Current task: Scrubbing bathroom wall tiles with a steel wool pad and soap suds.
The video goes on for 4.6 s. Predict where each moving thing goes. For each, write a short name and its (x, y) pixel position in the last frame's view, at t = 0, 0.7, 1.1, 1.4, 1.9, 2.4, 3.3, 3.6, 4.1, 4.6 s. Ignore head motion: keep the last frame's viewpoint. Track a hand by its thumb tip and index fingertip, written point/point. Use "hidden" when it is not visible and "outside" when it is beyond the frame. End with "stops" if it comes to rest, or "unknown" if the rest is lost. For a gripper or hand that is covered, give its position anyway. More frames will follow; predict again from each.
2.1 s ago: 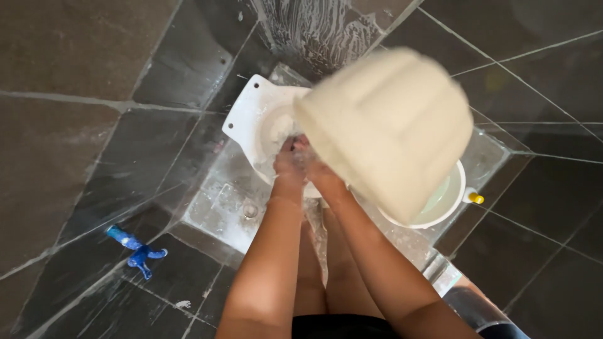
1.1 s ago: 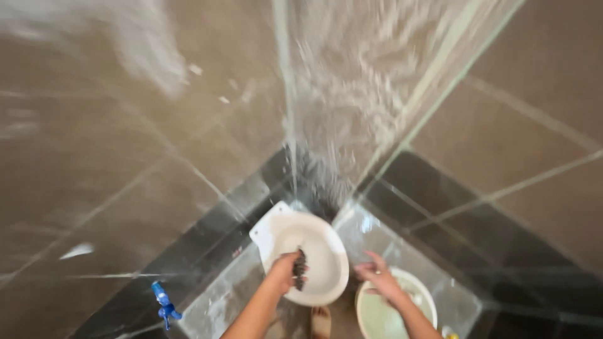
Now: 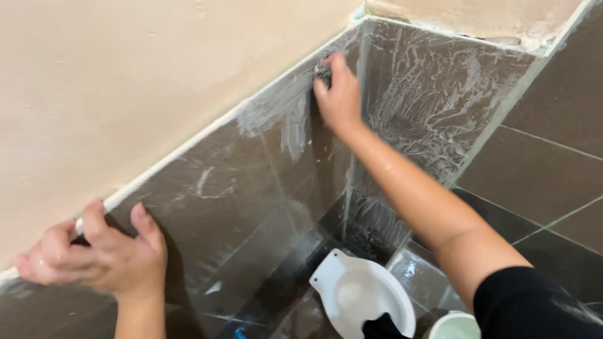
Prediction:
steel wool pad: (324, 73) (386, 30) (360, 56) (396, 23) (320, 80) (379, 32) (368, 35) (366, 36) (376, 24) hidden
left hand: (136, 213)/(100, 207) (256, 115)/(222, 117) (263, 113)/(224, 123) (257, 116)/(218, 125) (259, 114)/(221, 122) (255, 123)/(221, 127) (256, 117)/(223, 122) (257, 118)/(223, 124) (252, 116)/(218, 119) (250, 108)/(220, 115)
right hand: (327, 72)/(336, 57) (376, 30)/(390, 20) (366, 62)/(370, 41) (388, 29)/(401, 13) (319, 96)/(327, 66) (372, 38)/(390, 25) (363, 40)/(388, 17) (363, 41)/(383, 16) (370, 29)/(388, 15) (370, 27)/(376, 34)

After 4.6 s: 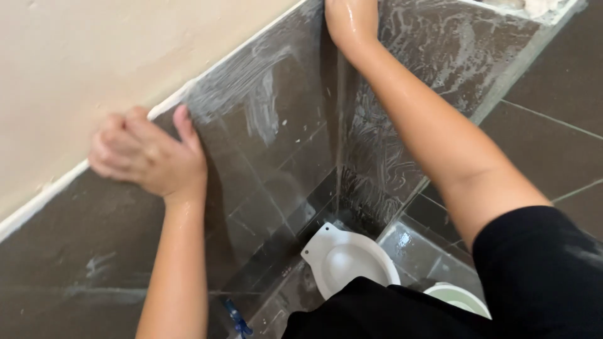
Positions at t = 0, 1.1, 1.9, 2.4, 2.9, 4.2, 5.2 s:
steel wool pad: hidden hidden (336, 50) (394, 11) (327, 73) (350, 4) outside
left hand: (177, 116)/(148, 124) (167, 132)/(130, 128) (159, 132)/(127, 132) (154, 134)/(118, 129) (348, 86)/(308, 54) (357, 3)/outside outside
right hand: (331, 2)/(339, 10) (353, 57)/(357, 50) (344, 55)/(339, 43) (373, 7)/(388, 0) (351, 62)/(352, 63) (384, 22)/outside (389, 23)/outside

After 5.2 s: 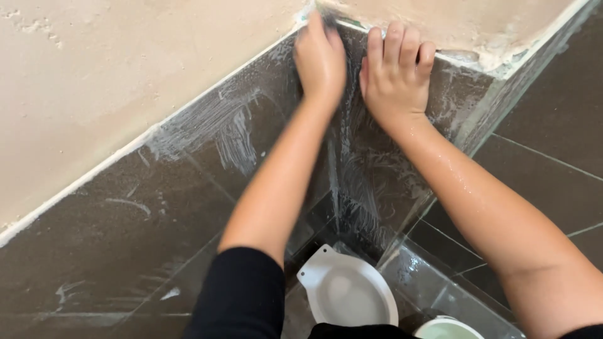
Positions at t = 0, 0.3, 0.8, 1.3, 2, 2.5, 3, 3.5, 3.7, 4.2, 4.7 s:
steel wool pad: (327, 23) (328, 51) (332, 50) hidden hidden hidden (308, 13) (314, 14) (315, 15) (316, 20) (325, 39)
left hand: (329, 29)/(319, 15) (329, 49)/(315, 26) (335, 56)/(328, 37) (339, 5)/(336, 9) (332, 37)/(326, 46) unknown
right hand: (373, 61)/(383, 29) (373, 64)/(385, 33) (374, 63)/(388, 32) (377, 60)/(390, 30) (375, 51)/(390, 21) (382, 51)/(396, 22) (380, 48)/(392, 18) (387, 47)/(400, 17) (388, 46)/(402, 16) (386, 46)/(401, 15) (382, 43)/(398, 13)

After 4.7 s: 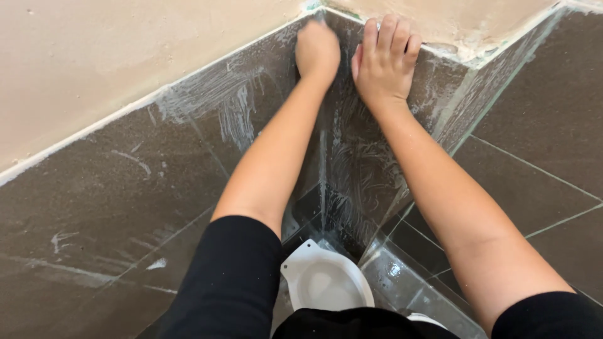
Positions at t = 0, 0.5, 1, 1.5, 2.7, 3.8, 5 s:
steel wool pad: (314, 43) (321, 60) (326, 74) hidden hidden hidden hidden
left hand: (324, 25)/(321, 33) (330, 6)/(324, 17) (328, 76)/(324, 78) (331, 23)/(327, 21) (334, 55)/(329, 57) (340, 41)/(339, 43) (339, 41)/(336, 46)
right hand: (363, 50)/(378, 23) (369, 53)/(382, 26) (371, 48)/(384, 20) (371, 48)/(386, 19) (378, 28)/outside (383, 43)/(399, 13) (386, 46)/(402, 15)

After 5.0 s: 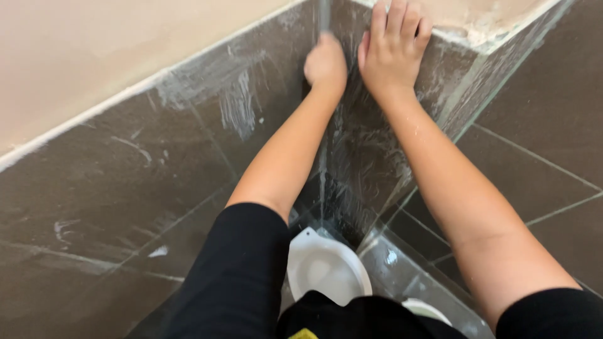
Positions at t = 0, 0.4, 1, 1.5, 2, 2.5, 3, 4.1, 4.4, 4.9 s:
steel wool pad: hidden hidden hidden (316, 92) (314, 106) (313, 113) (311, 118) (315, 128) (314, 129) (316, 132)
left hand: (325, 38)/(322, 42) (323, 21)/(319, 26) (331, 3)/(327, 6) (316, 97)/(312, 98) (315, 107)/(307, 110) (314, 117)/(307, 121) (312, 121)/(306, 125) (313, 127)/(308, 130) stops
right hand: (369, 44)/(384, 12) (362, 54)/(378, 25) (374, 39)/(390, 8) (366, 40)/(366, 8) (335, 5)/outside outside outside outside outside (351, 20)/(351, 16)

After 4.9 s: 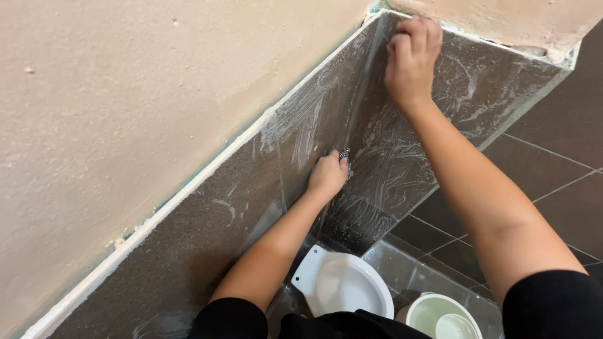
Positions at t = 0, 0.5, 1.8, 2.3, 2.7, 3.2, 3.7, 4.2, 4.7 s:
steel wool pad: (344, 160) (359, 142) (376, 62) (381, 54) (365, 58) (370, 53) (365, 62) (360, 71) (366, 66)
left hand: (345, 159)/(337, 162) (362, 143)/(352, 148) (343, 103)/(342, 76) (341, 96)/(341, 71) (337, 86)/(332, 63) (349, 83)/(339, 58) (344, 87)/(335, 66) (343, 87)/(334, 70) (342, 88)/(333, 72)
right hand: (393, 51)/(396, 47) (399, 93)/(387, 79) (402, 35)/(403, 35) (403, 21)/(407, 24) (391, 13)/(397, 13) (398, 12)/(403, 13) stops

